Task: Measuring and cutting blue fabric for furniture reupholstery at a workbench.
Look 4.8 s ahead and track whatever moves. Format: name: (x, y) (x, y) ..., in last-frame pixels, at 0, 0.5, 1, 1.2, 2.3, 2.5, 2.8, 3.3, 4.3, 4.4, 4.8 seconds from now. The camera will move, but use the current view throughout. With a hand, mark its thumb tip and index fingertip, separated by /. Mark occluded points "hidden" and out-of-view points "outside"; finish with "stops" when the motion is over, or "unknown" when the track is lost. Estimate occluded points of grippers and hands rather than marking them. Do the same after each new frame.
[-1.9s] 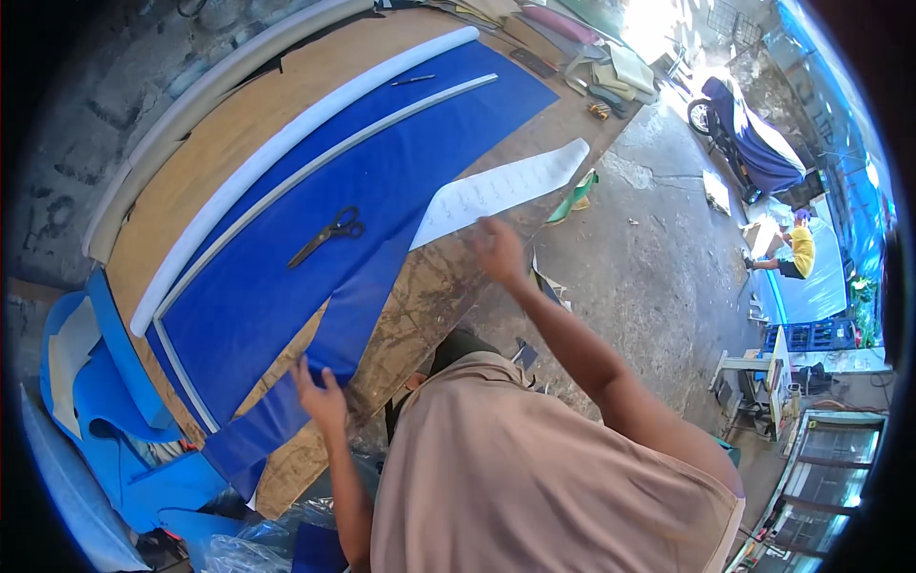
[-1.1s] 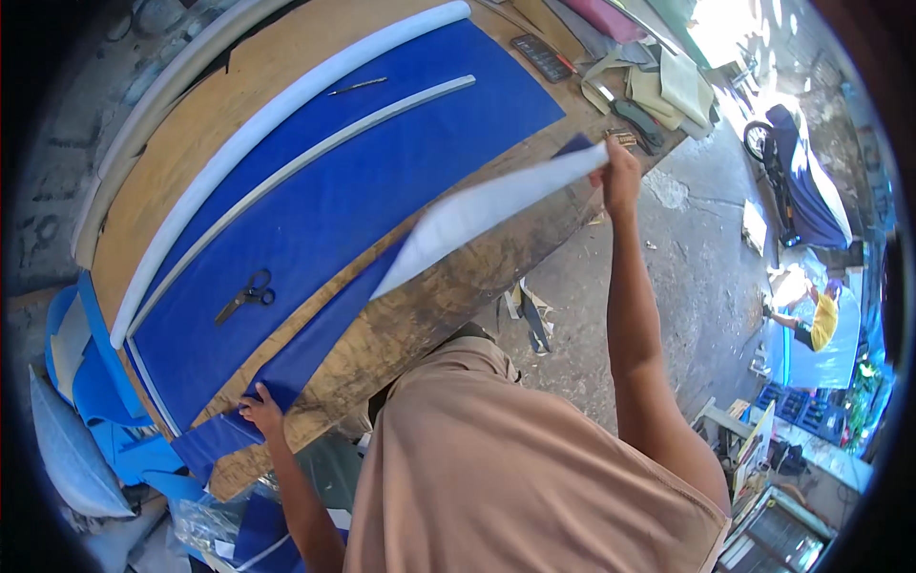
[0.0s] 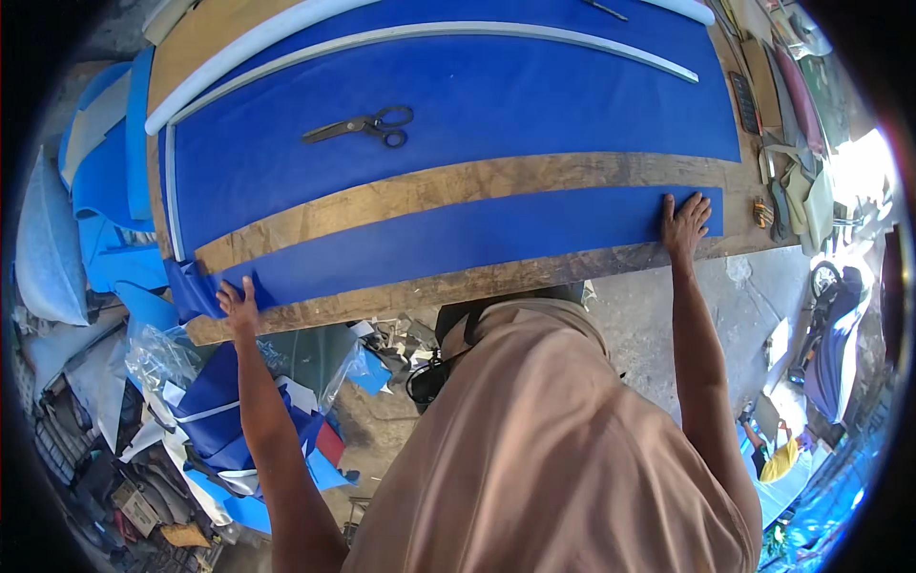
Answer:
long blue fabric strip: (444, 239) (478, 224) (545, 221) stops
yellow and black tape measure: (763, 213) (763, 213) (763, 213) (763, 213) (763, 207) (751, 212) (753, 207) (700, 261) (671, 272) stops
dark pen: (607, 10) (607, 10) (607, 10) (607, 10) hidden hidden (763, 198) (705, 219) stops
left hand: (252, 278)/(229, 273) (274, 251)/(233, 261) (403, 236)/(350, 234) (531, 223)/(474, 213) (666, 250)/(663, 204) (690, 251)/(683, 213) (723, 241)/(706, 211) (712, 262)/(700, 259) (681, 266)/(677, 270) stops
right hand: (665, 195)/(698, 193) (667, 198)/(698, 192) (688, 217)/(700, 193) (702, 185)/(709, 165) (759, 201)/(766, 193) (751, 227)/(757, 202) (752, 224)/(751, 195) (704, 233)/(707, 229) (707, 206)/(700, 196) stops

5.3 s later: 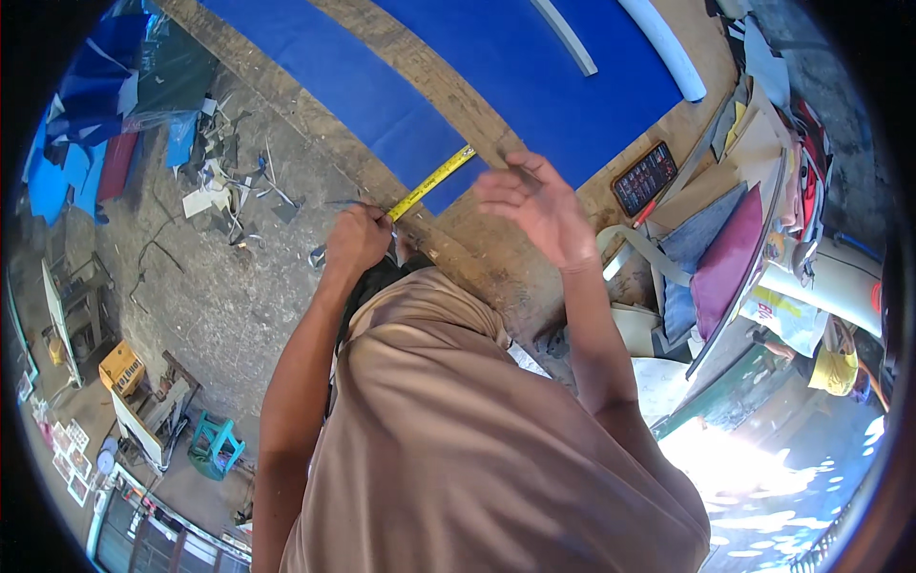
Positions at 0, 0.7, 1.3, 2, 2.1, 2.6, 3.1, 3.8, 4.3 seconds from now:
yellow and black tape measure: (376, 225) (380, 226) (372, 222) (222, 102) (211, 83) (222, 70) (208, 56) stops
dark pen: (521, 172) (469, 206) (463, 206) (444, 194) (447, 198) (374, 114) (324, 82) (321, 77) (258, 22)
left hand: (382, 223)/(379, 227) (386, 222)/(381, 226) (376, 224)/(375, 227) (229, 97)/(231, 106) (219, 74)/(221, 82) (223, 68)/(225, 78) (211, 52)/(213, 59) stops
right hand: (513, 190)/(508, 165) (444, 209)/(441, 202) (443, 209)/(438, 199) (430, 174)/(431, 157) (435, 178)/(438, 164) (372, 95)/(376, 86) (321, 67)/(330, 49) (315, 64)/(328, 46) (244, 24)/(245, 15)

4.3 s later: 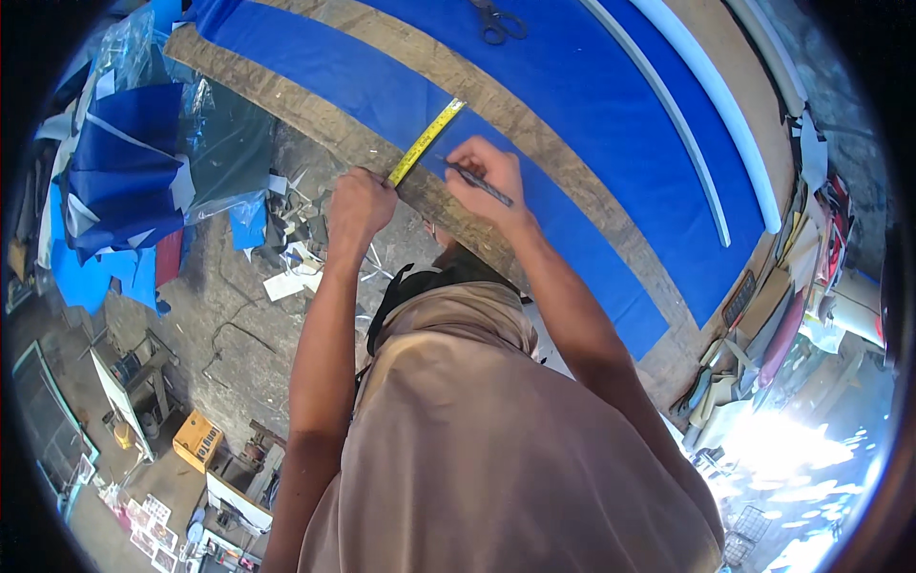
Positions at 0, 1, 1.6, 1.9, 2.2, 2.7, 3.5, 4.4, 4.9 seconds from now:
yellow and black tape measure: (379, 191) (380, 192) (287, 195) (246, 141) (221, 99) (218, 89) stops
dark pen: (481, 183) (461, 177) (522, 202) (543, 209) (539, 206) (469, 134) (299, 67) (267, 49) (258, 52)
left hand: (383, 187)/(374, 193) (384, 189)/(375, 197) (300, 191)/(298, 198) (254, 133)/(251, 138) (229, 95)/(229, 100) (225, 88)/(225, 93) stops
right hand: (455, 177)/(454, 164) (435, 173)/(437, 165) (499, 182)/(495, 168) (531, 188)/(536, 170) (534, 188)/(547, 167) (463, 118)/(477, 93) (289, 61)/(283, 46) (253, 55)/(252, 51) (247, 55)/(247, 50)

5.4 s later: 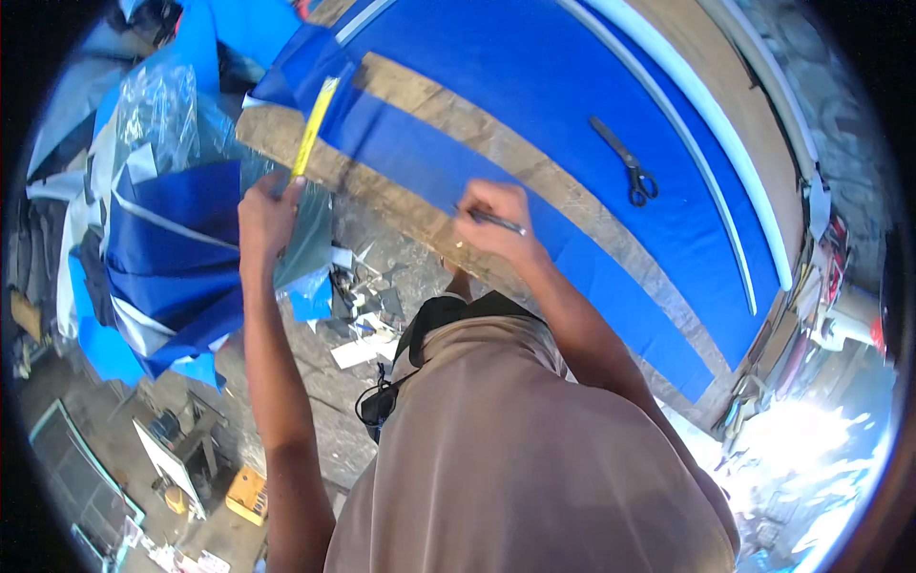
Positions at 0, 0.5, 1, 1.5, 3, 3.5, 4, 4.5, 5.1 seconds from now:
yellow and black tape measure: (283, 193) (573, 160) (685, 226) (694, 246) stops
dark pen: (494, 221) (656, 346) (679, 383) (740, 346) (700, 404) (701, 408) (694, 400) (690, 399) (696, 404)
flat shiny metal ruler: (704, 165) (704, 165) (704, 165) (704, 165) (627, 289) (612, 285) (604, 285) (603, 284) (618, 291)
left hand: (303, 188)/(283, 186) (605, 193)/(591, 136) (678, 255)/(702, 228) (637, 274)/(655, 256) (641, 334)/(670, 324) (625, 318)/(640, 310) (616, 323)/(630, 311) (615, 323)/(628, 312) (626, 325)/(638, 318)
right hand: (467, 221)/(472, 219) (657, 323)/(654, 315) (686, 366)/(686, 360) (745, 341)/(743, 340) (692, 395)/(702, 388) (698, 398)/(706, 392) (690, 395)/(692, 390) stops

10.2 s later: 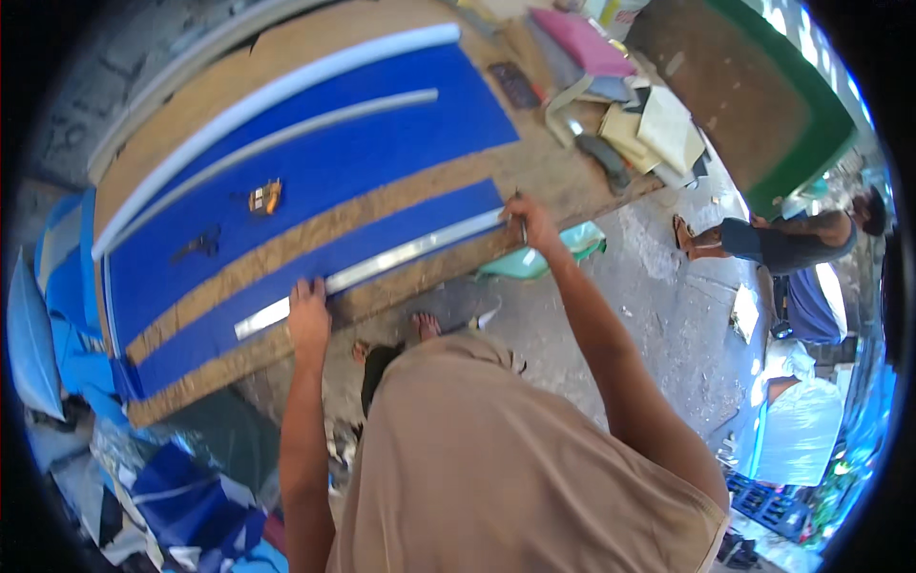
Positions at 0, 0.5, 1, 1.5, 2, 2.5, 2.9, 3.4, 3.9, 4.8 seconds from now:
dark pen: (521, 222) (524, 217) (523, 219) (534, 217) (539, 216) (537, 222) (422, 268) (268, 338) (262, 344) (423, 267)
left hand: (316, 303)/(318, 282) (316, 300)/(318, 282) (319, 301)/(318, 284) (329, 291)/(324, 283) (335, 285)/(330, 279) (339, 286)/(334, 280) (336, 274)/(337, 272) (343, 270)/(345, 268) (346, 272)/(347, 270) (324, 271)/(323, 277)
right hand: (511, 223)/(504, 219) (514, 222)/(504, 218) (517, 224)/(505, 218) (524, 218)/(512, 215) (530, 216)/(517, 211) (531, 219)/(514, 213) (486, 233)/(483, 221) (263, 345)/(255, 338) (259, 344)/(252, 336) (414, 270)/(413, 260)

